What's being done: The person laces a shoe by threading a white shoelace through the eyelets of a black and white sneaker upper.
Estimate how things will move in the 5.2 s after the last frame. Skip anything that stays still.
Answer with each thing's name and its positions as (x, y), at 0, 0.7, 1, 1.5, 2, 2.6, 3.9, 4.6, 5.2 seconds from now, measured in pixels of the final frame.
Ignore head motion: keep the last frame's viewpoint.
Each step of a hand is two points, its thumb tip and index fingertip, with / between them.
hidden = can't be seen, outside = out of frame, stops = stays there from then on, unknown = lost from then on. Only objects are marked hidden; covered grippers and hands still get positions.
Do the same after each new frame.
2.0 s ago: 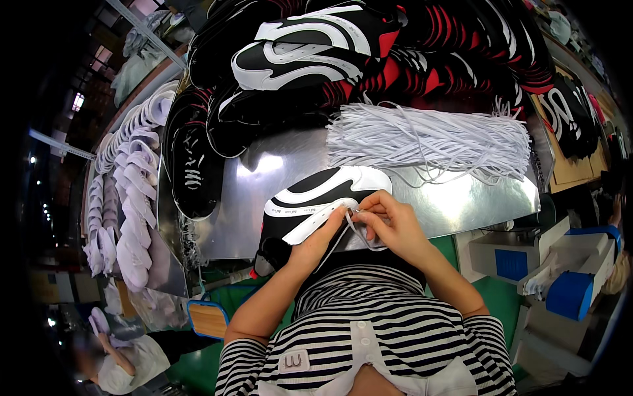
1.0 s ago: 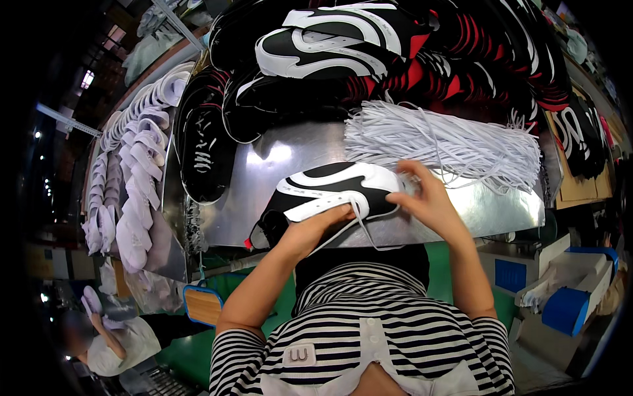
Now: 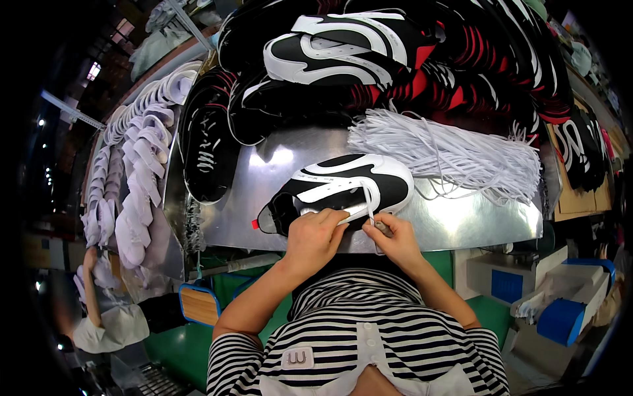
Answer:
black and white sneaker upper: (338, 192) (343, 207) (348, 202) (347, 203) (349, 204) (339, 211) (344, 213) (354, 214) (350, 205)
white shoelace: (370, 208) (389, 238) (381, 223) (377, 215) (377, 214) (376, 247) (362, 228) (269, 217) (363, 195)
small metal lacing tool: (382, 228) (410, 230) (392, 201) hidden hidden (450, 219) (410, 209) (430, 207) (416, 202)
left hand: (346, 226)/(345, 216) (346, 228)/(345, 217) (355, 225)/(356, 212) (372, 216)/(361, 214) (370, 224)/(366, 219) (345, 245)/(361, 234) (351, 217)/(354, 217) (154, 220)/(152, 224) (338, 199)/(338, 199)
right hand: (366, 231)/(367, 229) (394, 236)/(392, 229) (376, 202)/(377, 193) (388, 217)/(393, 209) (380, 232)/(386, 228) (428, 224)/(432, 214) (388, 216)/(400, 206) (408, 204)/(420, 205) (382, 206)/(388, 196)

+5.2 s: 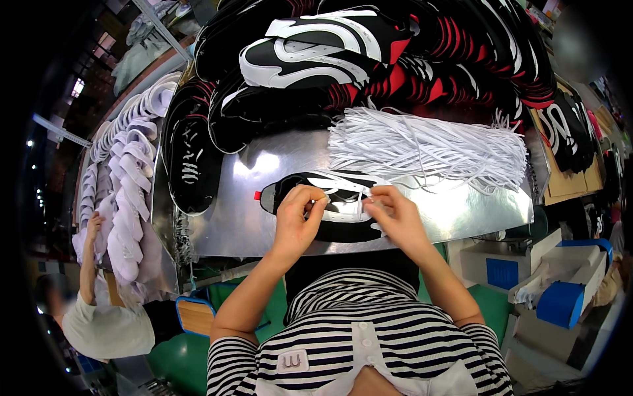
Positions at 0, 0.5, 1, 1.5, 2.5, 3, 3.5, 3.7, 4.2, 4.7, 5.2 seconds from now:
black and white sneaker upper: (334, 206) (337, 206) (325, 207) (350, 205) (337, 211) (338, 211) (334, 208) (328, 211) (339, 214) (339, 221) (338, 222)
white shoelace: (346, 195) (348, 194) (249, 210) (361, 215) (361, 217) (362, 222) (362, 221) (348, 207) (367, 231) (339, 208) (361, 225)
small metal lacing tool: (401, 198) (388, 195) (406, 187) (424, 179) (368, 207) hidden hidden hidden hidden hidden hidden
left hand: (322, 201)/(322, 201) (326, 202)/(325, 202) (116, 217)/(115, 210) (336, 203)/(337, 200) (352, 204)/(350, 211) (350, 208)/(346, 219) (341, 206)/(342, 227) (332, 218)/(334, 226) (357, 220)/(355, 207) (247, 220)/(252, 204) (343, 243)/(339, 235)
right hand: (367, 205)/(372, 194) (374, 196)/(374, 187) (372, 186)/(374, 177) (408, 176)/(400, 172) (357, 211)/(364, 194) (370, 209)/(370, 203) (362, 209)/(365, 199) (354, 215)/(357, 196) (371, 188)/(369, 181) (362, 188)/(366, 177) (378, 208)/(377, 195)

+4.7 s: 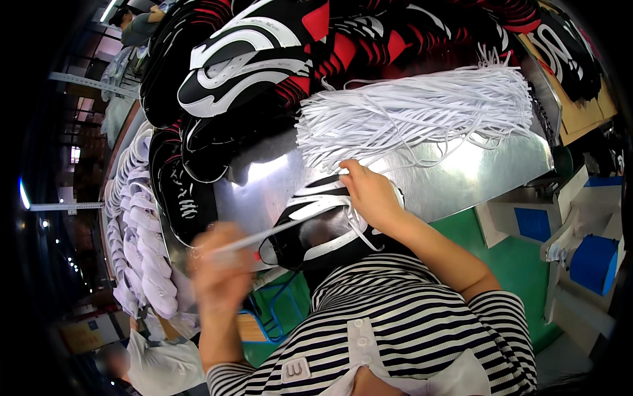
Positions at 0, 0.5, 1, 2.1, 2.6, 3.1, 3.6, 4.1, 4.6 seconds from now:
black and white sneaker upper: (328, 220) (321, 226) (323, 219) (324, 217) (323, 223) (320, 222) stops
white shoelace: (307, 220) (348, 220) (335, 218) (349, 208) (348, 227) (343, 242) (346, 224) (344, 230) (342, 230)
small metal lacing tool: hidden hidden hidden (353, 236) (374, 236) (363, 214) (351, 187) (345, 202) hidden
left hand: (219, 262)/(221, 244) (335, 243)/(327, 238) (336, 240)/(320, 227) (341, 238)/(326, 232) (338, 249)/(330, 246) (338, 255)/(333, 252) (339, 251)/(327, 232) (334, 220)/(307, 209) (331, 224)/(307, 211)
right hand: (343, 179)/(344, 165) (357, 201)/(353, 186) (332, 237)/(340, 233) (358, 241)/(364, 239) (369, 243)/(369, 231) (337, 238)/(330, 227) (337, 197)/(330, 183) (331, 211)/(328, 203) (341, 221)/(346, 214)

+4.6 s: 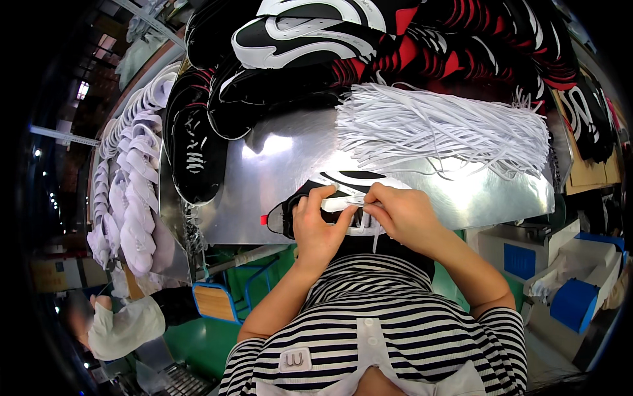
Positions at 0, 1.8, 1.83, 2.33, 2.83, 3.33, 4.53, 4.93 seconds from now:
black and white sneaker upper: (341, 208) (348, 195) (349, 195) (344, 197) (343, 196) (347, 194) (338, 203) (352, 205)
white shoelace: (366, 218) (370, 212) (372, 212) (370, 194) (369, 192) (371, 192) (365, 231) (380, 210)
small metal lacing tool: hidden (386, 267) (390, 262) (397, 184) (388, 180) (381, 218) (362, 203) (363, 194)
left hand: (352, 210)/(332, 191) (357, 210)/(351, 201) (357, 211)/(351, 201) (350, 213)/(355, 200) (361, 217)/(353, 203) (365, 214)/(354, 207) (354, 229)/(353, 223) (361, 236)/(361, 223)
right hand: (368, 208)/(374, 202) (371, 276)/(367, 271) (374, 266)/(370, 261) (379, 192)/(379, 186) (377, 182)/(382, 173) (385, 222)/(389, 217) (359, 214)/(355, 203) (437, 137)/(434, 123)

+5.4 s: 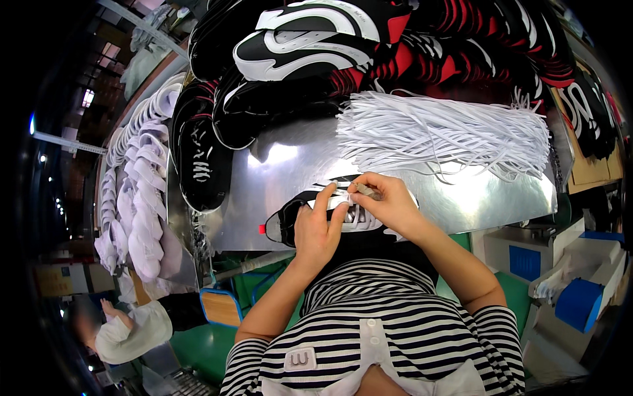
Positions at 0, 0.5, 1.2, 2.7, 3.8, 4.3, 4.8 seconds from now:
black and white sneaker upper: (338, 214) (339, 212) (339, 211) (351, 203) (346, 203) (349, 204) (350, 212)
white shoelace: (358, 212) (361, 219) (359, 218) (360, 206) (363, 199) (362, 199) (371, 210)
small metal lacing tool: (366, 190) hidden hidden hidden hidden hidden (389, 183)
left hand: (347, 207)/(332, 185) (350, 212)/(334, 193) (347, 209)/(332, 190) (341, 186)/(339, 173) (353, 222)/(342, 214) (356, 230)/(353, 219) (352, 243)/(351, 232)
right hand: (355, 197)/(353, 191) (369, 211)/(372, 203) (366, 209)/(368, 205) (353, 266)/(348, 263) (363, 223)/(370, 212) (360, 223)/(368, 224) (377, 184)/(378, 181)

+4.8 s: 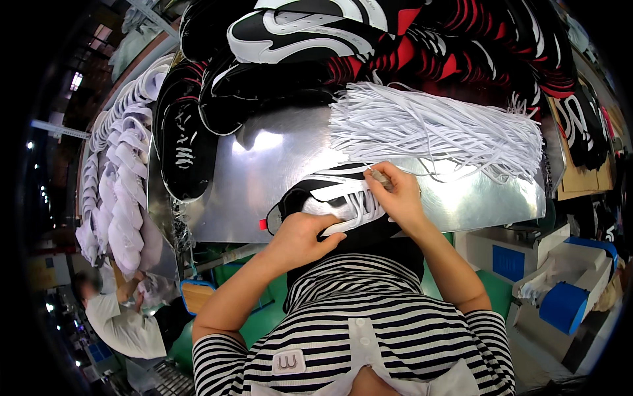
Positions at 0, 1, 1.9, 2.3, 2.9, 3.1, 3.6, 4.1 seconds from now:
black and white sneaker upper: (338, 206) (339, 203) (341, 202) (343, 198) (329, 200) (303, 204) (199, 156) (190, 156)
white shoelace: (360, 204) (350, 201) (358, 201) (365, 193) (344, 192) (316, 193) (239, 173) (192, 161)
small metal lacing tool: (380, 177) (368, 184) (368, 184) (380, 184) (367, 202) (353, 190) (358, 192) (354, 199)
left hand: (340, 238)/(338, 226) (325, 217)/(329, 203) (328, 218)/(329, 177) (332, 207)/(339, 168) (308, 229)/(301, 210) (268, 220)/(282, 205) (211, 116)/(198, 121) (229, 113)/(210, 104)
right hand: (367, 178)/(368, 175) (355, 191)/(360, 182) (354, 190)/(356, 180) (368, 196)/(366, 185) (356, 209)/(357, 201) (337, 199)/(339, 195) (348, 195)/(347, 186) (346, 205)/(347, 194)

